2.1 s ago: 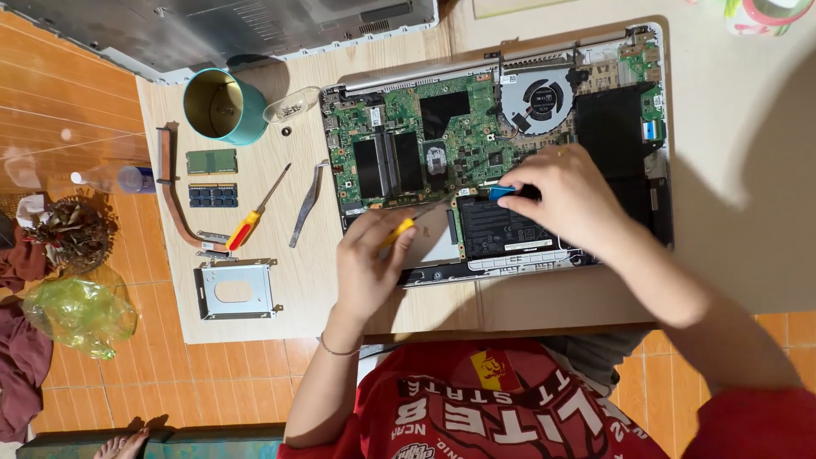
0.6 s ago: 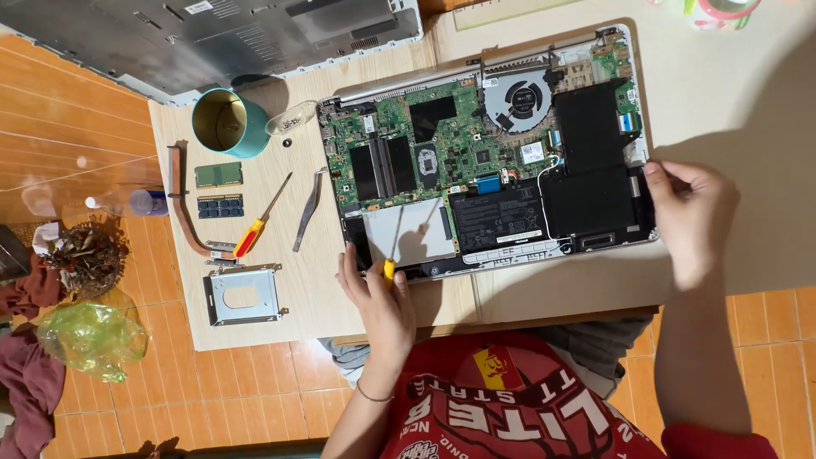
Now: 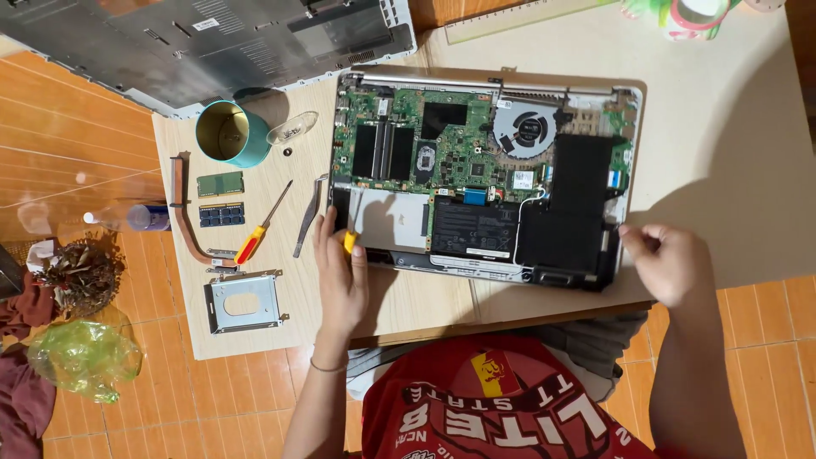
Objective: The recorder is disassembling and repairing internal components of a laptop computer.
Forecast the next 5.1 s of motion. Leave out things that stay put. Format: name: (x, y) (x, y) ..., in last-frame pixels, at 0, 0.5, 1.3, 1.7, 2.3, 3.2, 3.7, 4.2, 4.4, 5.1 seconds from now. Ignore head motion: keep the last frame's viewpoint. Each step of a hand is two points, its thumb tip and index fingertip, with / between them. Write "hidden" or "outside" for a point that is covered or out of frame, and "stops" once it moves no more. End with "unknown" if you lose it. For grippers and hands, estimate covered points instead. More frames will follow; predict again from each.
open laptop with exposed motherboard: (482, 176) (484, 186) (482, 202) (520, 212) (540, 186) (526, 188) (537, 185) stops
yellow and blue screwdriver: (349, 240) (345, 282) (417, 304) (437, 294) (438, 181) (503, 97) (471, 98) (341, 193) (339, 163) (340, 175)
black laptop speaker module: (556, 278) (556, 278) (556, 278) (556, 278) (556, 278) (556, 278) (556, 278) (556, 278) (556, 278) (415, 130)
left hand: (357, 245)/(352, 233) (356, 289)/(347, 274) (426, 310)/(424, 295) (443, 304)/(439, 284) (445, 192)/(432, 162) (502, 113)/(488, 100) (470, 118)/(460, 97) (350, 203)/(334, 191) (355, 176)/(338, 155) (405, 144)/(394, 123)
right hand: (624, 230)/(633, 245) (670, 142)/(670, 127) (649, 227)/(652, 208) (666, 315)/(674, 289) (597, 357)/(611, 325) (482, 339)/(444, 328) (477, 344)/(441, 336) (507, 64)/(501, 53) (457, 106)/(448, 97) (442, 124)/(437, 114)

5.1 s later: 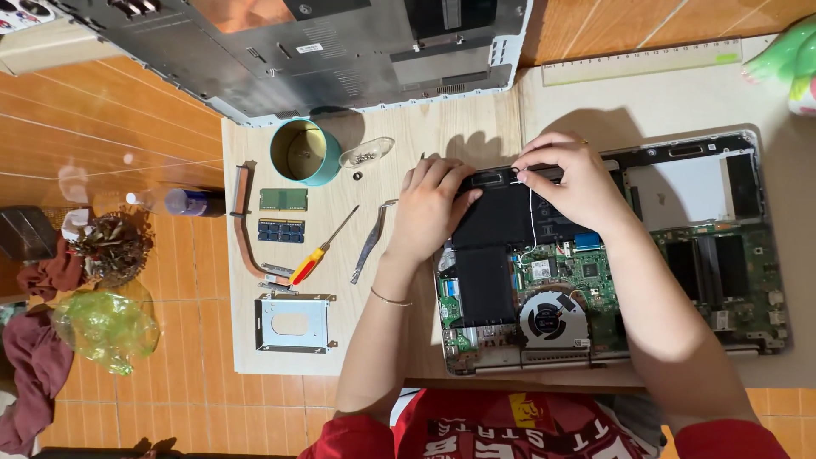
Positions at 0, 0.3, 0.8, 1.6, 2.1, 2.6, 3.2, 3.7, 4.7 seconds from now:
black laptop speaker module: (490, 179) (483, 178) (483, 178) (495, 178) (486, 180) (494, 174) (499, 166) (495, 157) (493, 163)
left hand: (478, 193)/(470, 170) (393, 163)/(397, 152) (356, 176)/(350, 170) (485, 164)/(487, 153) (452, 187)/(456, 182) (466, 179)/(468, 175) (466, 166)/(472, 163) (460, 156)/(466, 155) (455, 161)/(465, 161)
right hand: (519, 177)/(516, 166) (517, 177)/(518, 168) (518, 175)/(513, 165) (523, 179)/(521, 169) (525, 176)/(522, 169) (531, 181)/(524, 171) (530, 171)/(533, 158) (490, 247)/(485, 234) (542, 180)/(534, 173)

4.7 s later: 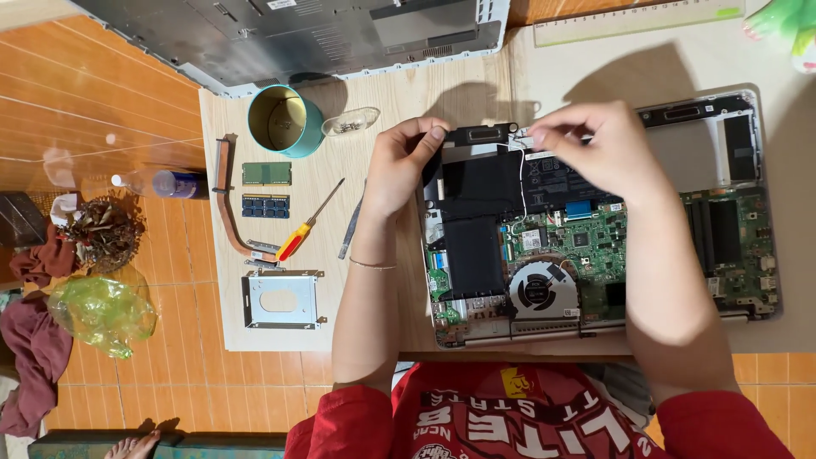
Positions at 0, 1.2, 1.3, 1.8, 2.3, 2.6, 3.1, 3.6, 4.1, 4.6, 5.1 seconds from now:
black laptop speaker module: (481, 134) (480, 135) (482, 136) (482, 136) (482, 136) (479, 135) (474, 133) (479, 132) (479, 136) (522, 142) (533, 136)
left hand: (441, 131)/(451, 131) (441, 130)/(449, 128) (443, 131)/(451, 131) (443, 132)/(452, 134) (443, 131)/(452, 133) (442, 131)/(450, 132) (433, 127)/(443, 128) (439, 128)/(447, 129) (444, 133)/(449, 132) (504, 133)/(505, 124) (509, 129)/(511, 116)
right hand: (530, 149)/(523, 143) (514, 154)/(520, 149) (514, 163)/(516, 157) (519, 164)/(516, 166) (513, 164)/(513, 169) (520, 162)/(517, 163) (516, 144)/(513, 131) (510, 141)/(517, 132) (515, 140)/(508, 120) (507, 161)/(509, 136) (517, 146)/(522, 129)

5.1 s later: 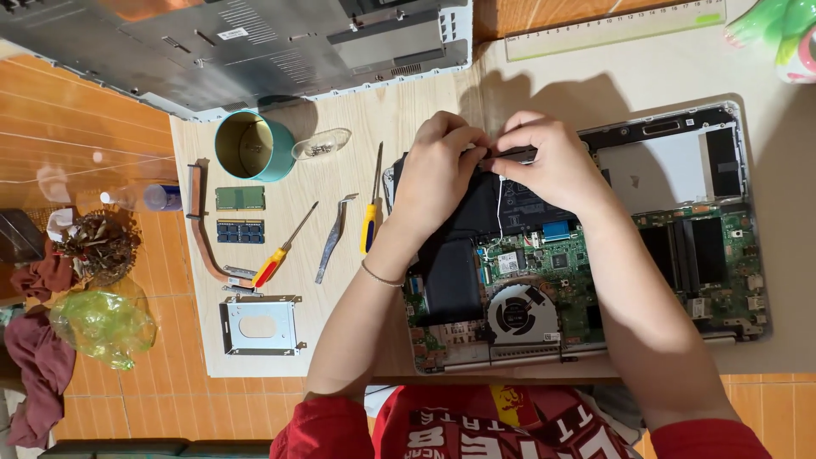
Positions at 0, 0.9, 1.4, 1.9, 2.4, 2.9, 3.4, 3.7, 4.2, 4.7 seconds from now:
yellow and blue screwdriver: (370, 218) (370, 218) (370, 218) (370, 218) (370, 218) (371, 217) (437, 199) (445, 202) (440, 206) (440, 207)
black laptop speaker module: (507, 156) (486, 155) (449, 160) stops
left hand: (479, 152)/(480, 139) (483, 155)/(479, 148) (340, 175)/(338, 157) (291, 255)/(284, 247) (359, 257)/(348, 245) (378, 242)/(359, 211) (436, 212)/(433, 193) (440, 215)/(439, 198) (435, 206)/(437, 197) (434, 205)/(437, 203)

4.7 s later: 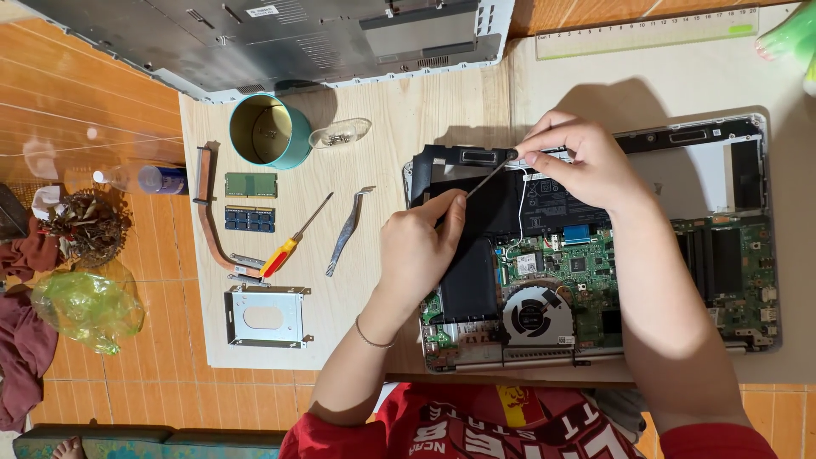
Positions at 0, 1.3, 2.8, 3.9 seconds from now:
yellow and blue screwdriver: (462, 200) (443, 203) (469, 159) (495, 125)
black laptop speaker module: (472, 156) (475, 153) (495, 154) (509, 151)
left hand: (460, 198)/(462, 196) (441, 208)/(441, 194) (487, 177)/(485, 142) (516, 148)/(503, 136)
right hand: (525, 161)/(516, 154) (519, 142)/(527, 139) (522, 141)/(524, 140) (530, 145)/(525, 144)

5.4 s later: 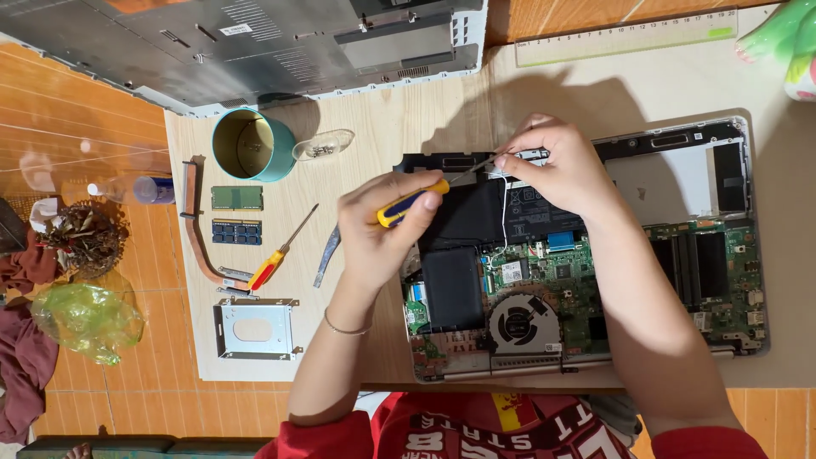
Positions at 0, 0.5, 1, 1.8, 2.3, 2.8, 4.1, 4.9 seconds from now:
yellow and blue screwdriver: (422, 198) (418, 209) (427, 220) (426, 226) stops
left hand: (437, 198)/(433, 178) (434, 205)/(433, 195) (442, 212)/(440, 206) (444, 215)/(439, 209) (446, 215)/(444, 209) (443, 216)/(441, 212) stops

